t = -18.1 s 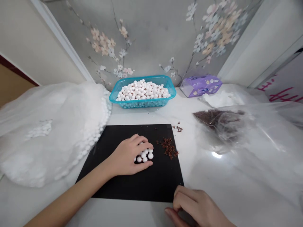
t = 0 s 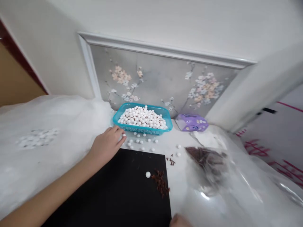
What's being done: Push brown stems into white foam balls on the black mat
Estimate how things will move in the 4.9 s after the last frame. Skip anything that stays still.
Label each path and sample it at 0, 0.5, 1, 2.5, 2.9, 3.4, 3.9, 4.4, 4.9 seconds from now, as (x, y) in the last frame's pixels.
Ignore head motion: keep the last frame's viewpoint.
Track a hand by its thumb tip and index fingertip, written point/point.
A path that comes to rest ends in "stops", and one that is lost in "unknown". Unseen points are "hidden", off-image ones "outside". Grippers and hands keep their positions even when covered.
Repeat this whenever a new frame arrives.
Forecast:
white foam ball: (124, 135) (132, 186) (134, 184) (131, 178) (131, 180) (131, 179) (130, 178) (130, 179) (130, 173)
white foam ball: (178, 154) (178, 154) (192, 170) (139, 196) stops
small brown stem: hidden hidden hidden hidden (135, 188) (132, 179) (131, 178) (131, 179) (130, 172)
left hand: (125, 138)/(125, 138) (132, 190)/(135, 187) (133, 187)/(135, 180) (130, 181)/(131, 180) (129, 182)/(131, 176) (129, 181)/(131, 174) (129, 180)/(129, 176) (129, 181)/(129, 176) (128, 175)/(130, 169)

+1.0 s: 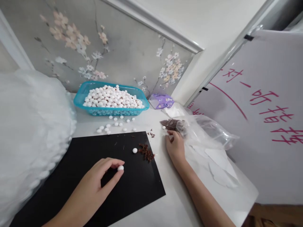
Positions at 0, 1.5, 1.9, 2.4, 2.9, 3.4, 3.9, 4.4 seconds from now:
white foam ball: (121, 168) (117, 164) (117, 166) (116, 165) (116, 165) (116, 166) (114, 160) hidden
white foam ball: (170, 137) (131, 174) (131, 174) (131, 174) (131, 174) (131, 174) (131, 174) (131, 171)
small brown stem: hidden hidden (125, 170) (118, 164) (117, 164) (117, 165) (114, 159) hidden
left hand: (121, 171)/(121, 164) (117, 166)/(117, 166) (115, 169)/(117, 163) (115, 168)/(115, 161) (115, 167)/(114, 163) (115, 168)/(114, 163) (112, 163)/(113, 156) (128, 172)/(132, 163)
right hand: (167, 136)/(166, 132) (150, 144)/(148, 144) (128, 163)/(131, 167) (117, 164)/(120, 168) (116, 163)/(120, 165) (117, 164)/(119, 167) (155, 152)/(156, 155) (147, 159)/(145, 161)

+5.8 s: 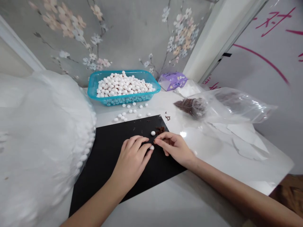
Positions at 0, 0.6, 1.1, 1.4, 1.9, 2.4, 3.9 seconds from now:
right hand: (156, 140)/(156, 143) (154, 146)/(151, 146) (157, 147)/(153, 148) (157, 150)/(153, 150) (159, 152)/(155, 153) (160, 155)/(153, 156) (156, 152)/(153, 148)

